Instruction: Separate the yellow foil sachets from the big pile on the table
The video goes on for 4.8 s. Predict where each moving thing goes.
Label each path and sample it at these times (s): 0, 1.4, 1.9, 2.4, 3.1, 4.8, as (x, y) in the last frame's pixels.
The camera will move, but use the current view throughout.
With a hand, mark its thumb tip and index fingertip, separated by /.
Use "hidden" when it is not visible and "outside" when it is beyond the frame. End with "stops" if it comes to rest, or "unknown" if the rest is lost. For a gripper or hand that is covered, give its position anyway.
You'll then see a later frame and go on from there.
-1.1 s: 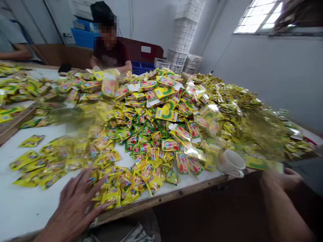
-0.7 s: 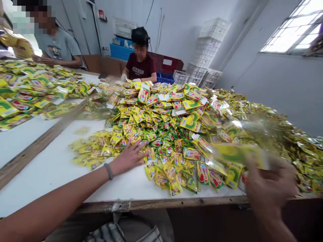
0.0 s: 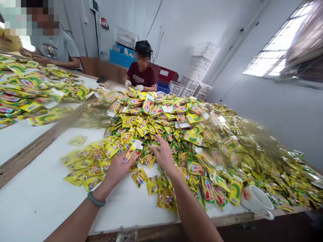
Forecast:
yellow-green snack box: (132, 152) (137, 165) (139, 168) (134, 165) (134, 168) hidden
left hand: (138, 155)/(136, 153) (141, 163)/(135, 154) (143, 165)/(137, 155) (137, 162)/(131, 152) (138, 164)/(132, 155) unknown
right hand: (149, 147)/(153, 138) (150, 156)/(150, 154) (147, 156)/(147, 156) (142, 166)/(148, 158) (150, 151)/(151, 150) (159, 154)/(159, 149)

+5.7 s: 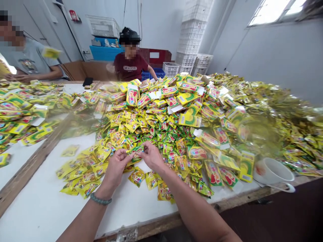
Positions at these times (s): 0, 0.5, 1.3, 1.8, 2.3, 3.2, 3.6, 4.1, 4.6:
yellow-green snack box: hidden hidden (164, 119) (136, 134) (138, 152) (135, 159) (137, 156) (132, 158) (136, 159)
left hand: (135, 154)/(127, 153) (159, 127)/(157, 120) (165, 115)/(164, 113) (142, 137)/(138, 133) (141, 154)/(140, 149) (140, 155)/(140, 149) (140, 155)/(140, 148) (138, 152)/(137, 146) (141, 155)/(137, 149)
right hand: (135, 151)/(140, 149) (143, 146)/(143, 143) (141, 152)/(139, 148) (154, 139)/(152, 137) (150, 136)/(151, 136) (143, 141)/(146, 140) (144, 143)/(149, 148) (139, 146)/(138, 151) (141, 143)/(145, 138)

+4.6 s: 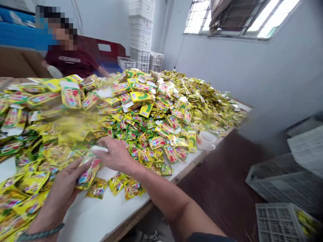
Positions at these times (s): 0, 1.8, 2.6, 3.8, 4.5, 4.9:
yellow-green snack box: hidden hidden (77, 174) (84, 166) (89, 166) (88, 165)
left hand: (95, 163)/(92, 159) (8, 149)/(20, 148) (77, 164)/(86, 160) (85, 163)/(87, 157) (90, 165)/(88, 152) (88, 166)/(86, 152)
right hand: (92, 150)/(98, 143) (33, 122)/(28, 126) (84, 158)/(77, 152) (97, 146)/(100, 145) (122, 133)/(126, 129) (131, 136)/(132, 134)

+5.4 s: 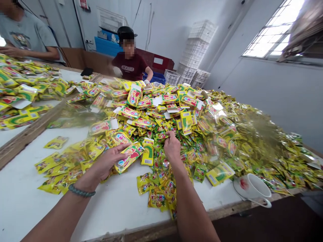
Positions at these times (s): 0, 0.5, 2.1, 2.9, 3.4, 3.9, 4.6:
yellow-green snack box: (129, 157) (129, 165) (126, 165) (125, 164) (126, 158) (2, 149) (8, 162)
left hand: (132, 155)/(132, 144) (136, 157)/(136, 150) (136, 156)/(134, 147) (132, 153)/(134, 146) (130, 154)/(129, 145) (110, 146)/(107, 145) (136, 152)/(131, 154)
right hand: (170, 139)/(166, 134) (138, 150)/(144, 153) (139, 146)/(145, 150) (138, 145)/(132, 152) (138, 147)/(137, 148) (152, 152)/(154, 145) (132, 154)/(145, 158)

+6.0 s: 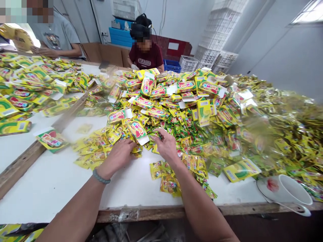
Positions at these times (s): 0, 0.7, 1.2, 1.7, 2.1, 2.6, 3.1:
yellow-green snack box: (138, 131) (138, 131) (138, 131) (139, 133) (142, 136) (145, 148) (140, 144)
left hand: (136, 152)/(136, 149) (145, 143)/(143, 139) (135, 126)/(124, 126) (132, 137)/(138, 123) (140, 137)/(135, 135) (147, 144)/(144, 138) (143, 141)/(143, 135)
right hand: (153, 136)/(153, 134) (145, 139)/(153, 143) (156, 132)/(157, 134) (158, 132)/(163, 138) (162, 128)/(163, 131) (154, 133)/(157, 131) (152, 135)/(155, 133)

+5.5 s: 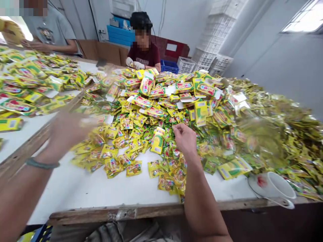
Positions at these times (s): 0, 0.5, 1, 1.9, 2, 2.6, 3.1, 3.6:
yellow-green snack box: (158, 141) (158, 141) (158, 141) (158, 141) (158, 141) (148, 140) (145, 143) (145, 155)
yellow foil sachet: hidden hidden (140, 136) (139, 139) (140, 139) (159, 139) (161, 130) (156, 139)
left hand: (108, 126)/(101, 124) (139, 140)/(135, 141) (142, 136)/(135, 138) (145, 141)/(136, 134) (145, 140)/(137, 134) (149, 145)/(146, 140) (149, 143)/(147, 138) (151, 147)/(149, 143)
right hand: (173, 128)/(173, 131) (165, 141)/(164, 135) (157, 133)/(157, 128) (138, 142)/(142, 138) (138, 142)/(143, 139) (152, 140)/(156, 137) (155, 131)/(157, 128) (155, 143)/(154, 138)

